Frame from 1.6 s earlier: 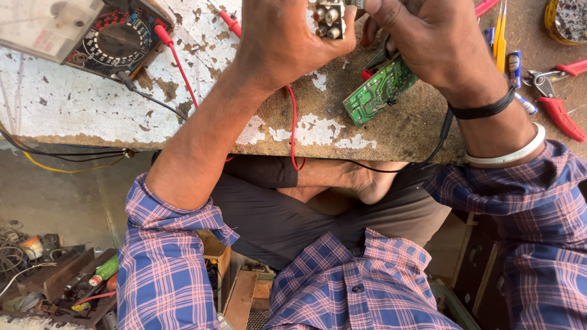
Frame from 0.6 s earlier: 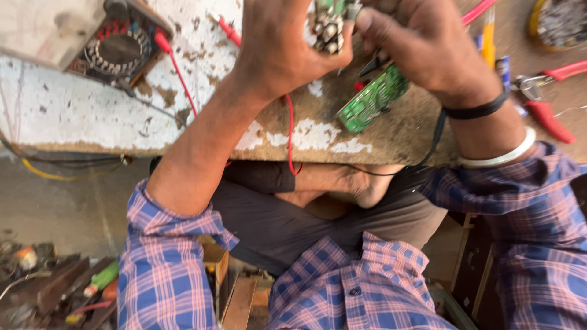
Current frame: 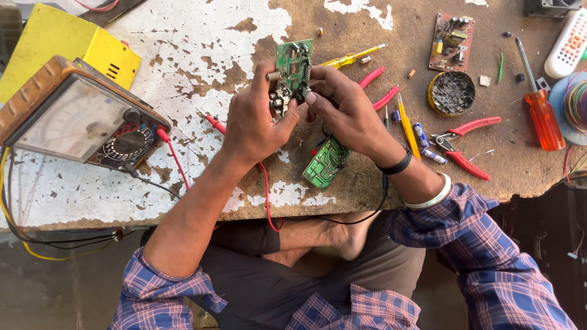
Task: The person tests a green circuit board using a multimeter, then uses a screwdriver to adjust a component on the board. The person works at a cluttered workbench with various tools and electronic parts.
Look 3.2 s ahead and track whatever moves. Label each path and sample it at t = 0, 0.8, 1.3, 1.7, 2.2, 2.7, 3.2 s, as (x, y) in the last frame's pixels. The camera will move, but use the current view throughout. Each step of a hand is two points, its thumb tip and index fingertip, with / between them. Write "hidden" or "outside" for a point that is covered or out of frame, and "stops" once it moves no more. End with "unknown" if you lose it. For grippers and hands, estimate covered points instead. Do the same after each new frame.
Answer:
green circuit board with metal jacks: (293, 72) (288, 72) (287, 69) (279, 76) (282, 82) (277, 84) (279, 87)
left hand: (298, 101)/(282, 63) (288, 99)/(278, 68) (284, 96)/(272, 67) (278, 92)/(260, 56) (279, 95)/(270, 75) (269, 92)/(265, 82) (273, 96)/(266, 87)
right hand: (307, 95)/(301, 82) (300, 96)/(294, 85) (301, 101)/(296, 75) (405, 63)/(394, 66) (450, 144)/(451, 142) (454, 143)/(450, 140) (451, 136)/(449, 135)

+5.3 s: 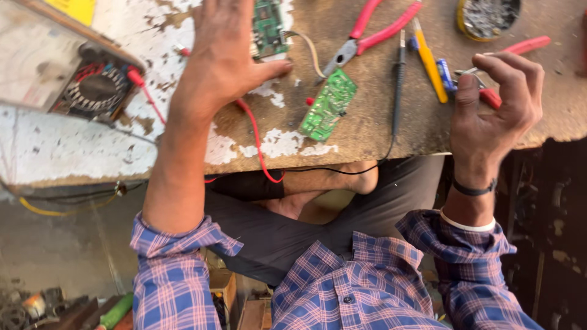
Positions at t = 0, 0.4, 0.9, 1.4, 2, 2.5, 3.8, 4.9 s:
green circuit board with metal jacks: (268, 27) (269, 34) (281, 51) (279, 55) (277, 57) (284, 69) (286, 87) (284, 87)
green circuit board with solder traces: (327, 105) (329, 110) (333, 106) (334, 106) (334, 104) (374, 45) (367, 48) (367, 48)
yellow tweezers: (428, 62) (428, 62) (417, 38) (419, 50) (303, 130) (392, 109) (325, 110) (325, 107)
left hand: (286, 68)/outside (299, 67)/outside (292, 85)/(271, 7) (285, 85)/(278, 10) (281, 84)/(269, 31) (286, 106)/(281, 39) (278, 101)/(285, 69) (280, 100)/(284, 70)
right hand: (465, 71)/(476, 65) (484, 87)/(495, 79) (437, 68)/(438, 62) (429, 63)/(432, 53) (327, 154)/(312, 133) (386, 111)/(382, 95) (352, 125)/(326, 114) (351, 122)/(329, 113)

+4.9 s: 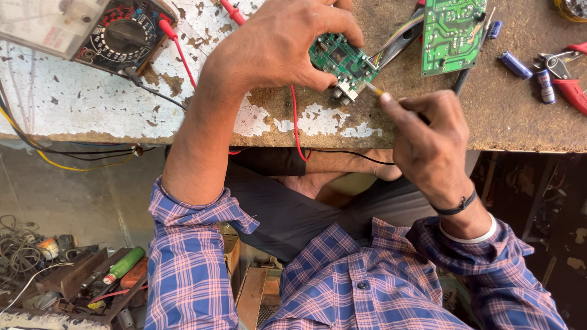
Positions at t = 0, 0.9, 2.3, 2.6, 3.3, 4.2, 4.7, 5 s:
yellow tweezers: (380, 93) (376, 89) (402, 99) (411, 96) hidden (379, 78) (367, 93) (368, 90)
right hand: (404, 113)/(385, 100) (397, 107)/(379, 80) (393, 95)/(374, 90) (402, 96)/(381, 87) (393, 99)/(376, 92) (400, 100)/(380, 90) (394, 109)/(372, 95) (394, 101)/(374, 96)

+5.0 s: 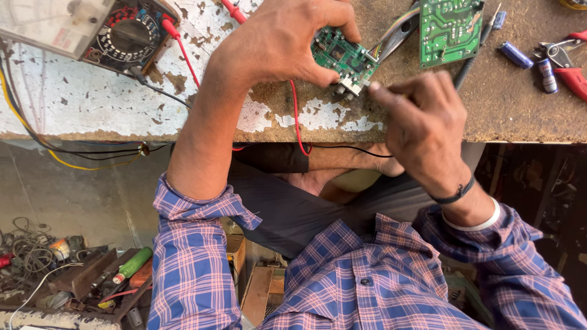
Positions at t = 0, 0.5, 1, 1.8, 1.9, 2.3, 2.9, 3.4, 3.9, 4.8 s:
left hand: (332, 74)/(345, 37) (330, 73)/(345, 32) (331, 73)/(346, 31) (336, 74)/(355, 29) (339, 74)/(355, 31) (333, 74)/(345, 34) stops
right hand: (393, 95)/(372, 90) (386, 96)/(382, 85) (391, 89)/(375, 79) (386, 90)/(389, 79) (383, 93)/(385, 88) (395, 97)/(377, 88) (389, 90)/(373, 87) (391, 91)/(377, 84) (393, 94)/(374, 89) (391, 103)/(372, 95)

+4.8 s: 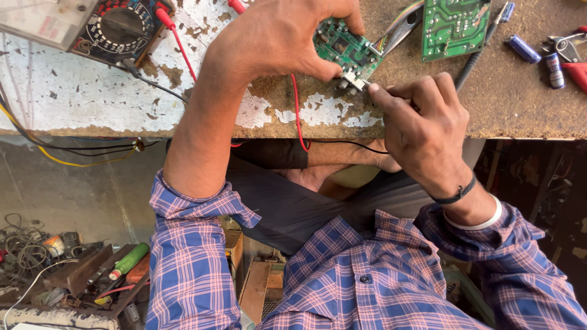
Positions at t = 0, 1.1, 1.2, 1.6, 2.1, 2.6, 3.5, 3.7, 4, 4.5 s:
yellow tweezers: (366, 83) (368, 83) (368, 87) (368, 89) (366, 90) (370, 84) (374, 77) (375, 80) (382, 69) (375, 80)
right hand: (394, 98)/(375, 89) (396, 103)/(376, 91) (394, 102)/(373, 91) (395, 104)/(374, 95) (395, 105)/(376, 97) (393, 99)/(379, 92) (398, 91)/(382, 87) (400, 93)/(382, 87) (411, 88)/(390, 79) (403, 96)/(382, 86)

